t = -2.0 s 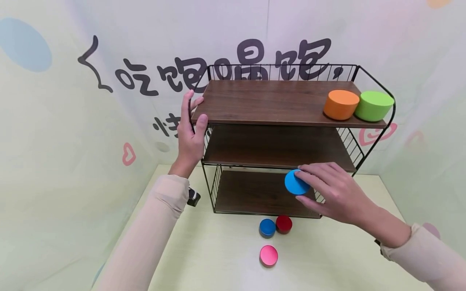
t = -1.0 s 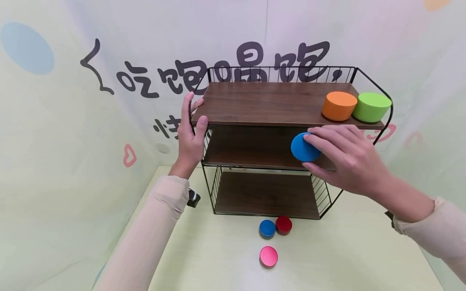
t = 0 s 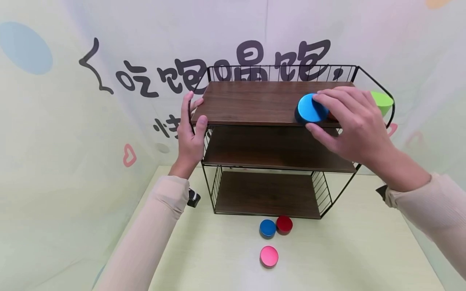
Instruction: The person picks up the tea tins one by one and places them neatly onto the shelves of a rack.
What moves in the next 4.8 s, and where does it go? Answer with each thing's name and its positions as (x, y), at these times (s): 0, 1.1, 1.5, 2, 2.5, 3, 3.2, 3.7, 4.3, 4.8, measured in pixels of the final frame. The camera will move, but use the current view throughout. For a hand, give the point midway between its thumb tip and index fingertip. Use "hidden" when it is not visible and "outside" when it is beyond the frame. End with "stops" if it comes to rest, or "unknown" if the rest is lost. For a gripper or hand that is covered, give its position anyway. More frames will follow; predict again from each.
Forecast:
right hand: (304, 111) (301, 105) (308, 107) (314, 119) (309, 145) (294, 175) (289, 188) (275, 212) (264, 231) (261, 245)

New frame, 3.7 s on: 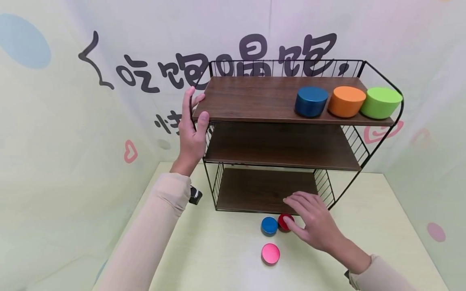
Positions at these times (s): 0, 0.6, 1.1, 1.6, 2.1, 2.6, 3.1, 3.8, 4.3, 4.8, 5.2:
round red tea tin: (270, 254) (270, 254) (270, 254) (270, 254) (270, 254) (265, 255) (267, 252) (267, 247) (269, 238) (270, 226) (271, 217)
right hand: (277, 210) (266, 229) (262, 243) (260, 253) (259, 255) (255, 255) (257, 253) (256, 248) (259, 238) (260, 227) (263, 220)

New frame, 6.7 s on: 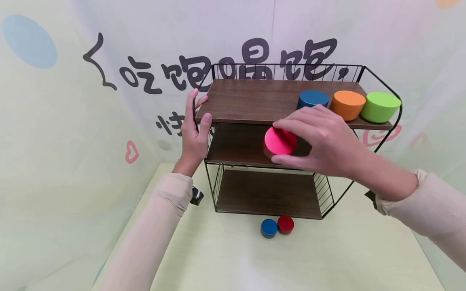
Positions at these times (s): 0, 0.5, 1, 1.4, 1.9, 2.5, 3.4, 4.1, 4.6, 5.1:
round red tea tin: (280, 142) (281, 116) (278, 104) stops
right hand: (268, 142) (269, 116) (267, 101) (265, 100) (266, 102) (273, 94) (290, 163) (280, 199) (276, 212) (276, 219)

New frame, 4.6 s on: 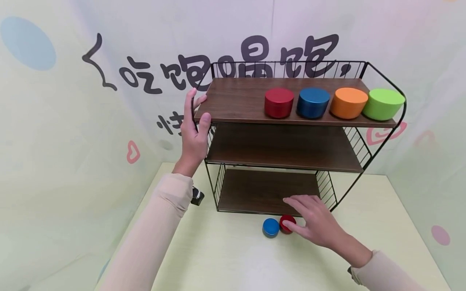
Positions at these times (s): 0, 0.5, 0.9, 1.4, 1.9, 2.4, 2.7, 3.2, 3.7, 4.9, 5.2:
round red tea tin: (288, 225) (288, 225) (288, 225) (288, 224) (288, 223) (287, 223) (288, 224) (287, 222) (285, 221) (279, 213) (278, 209)
right hand: (277, 212) (277, 219) (277, 221) (277, 223) (277, 222) (277, 223) (277, 223) (277, 221) (275, 221) (269, 217) (268, 213)

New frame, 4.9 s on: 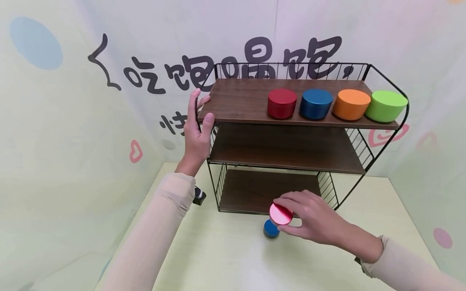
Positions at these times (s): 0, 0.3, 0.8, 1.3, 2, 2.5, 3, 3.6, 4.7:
round red tea tin: (281, 213) (281, 209) (275, 194) (266, 164) (253, 120) (251, 103) stops
right hand: (271, 217) (270, 213) (265, 200) (255, 169) (241, 123) (241, 105) (239, 103) (245, 92) (264, 152)

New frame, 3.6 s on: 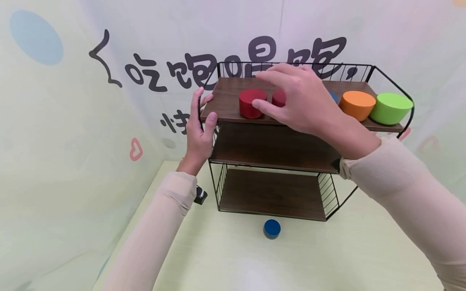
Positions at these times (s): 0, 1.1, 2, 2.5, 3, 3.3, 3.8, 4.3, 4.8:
right hand: (249, 92) (268, 152) (263, 197) (261, 211) (260, 223) (261, 225) (263, 228) (263, 228) (259, 226)

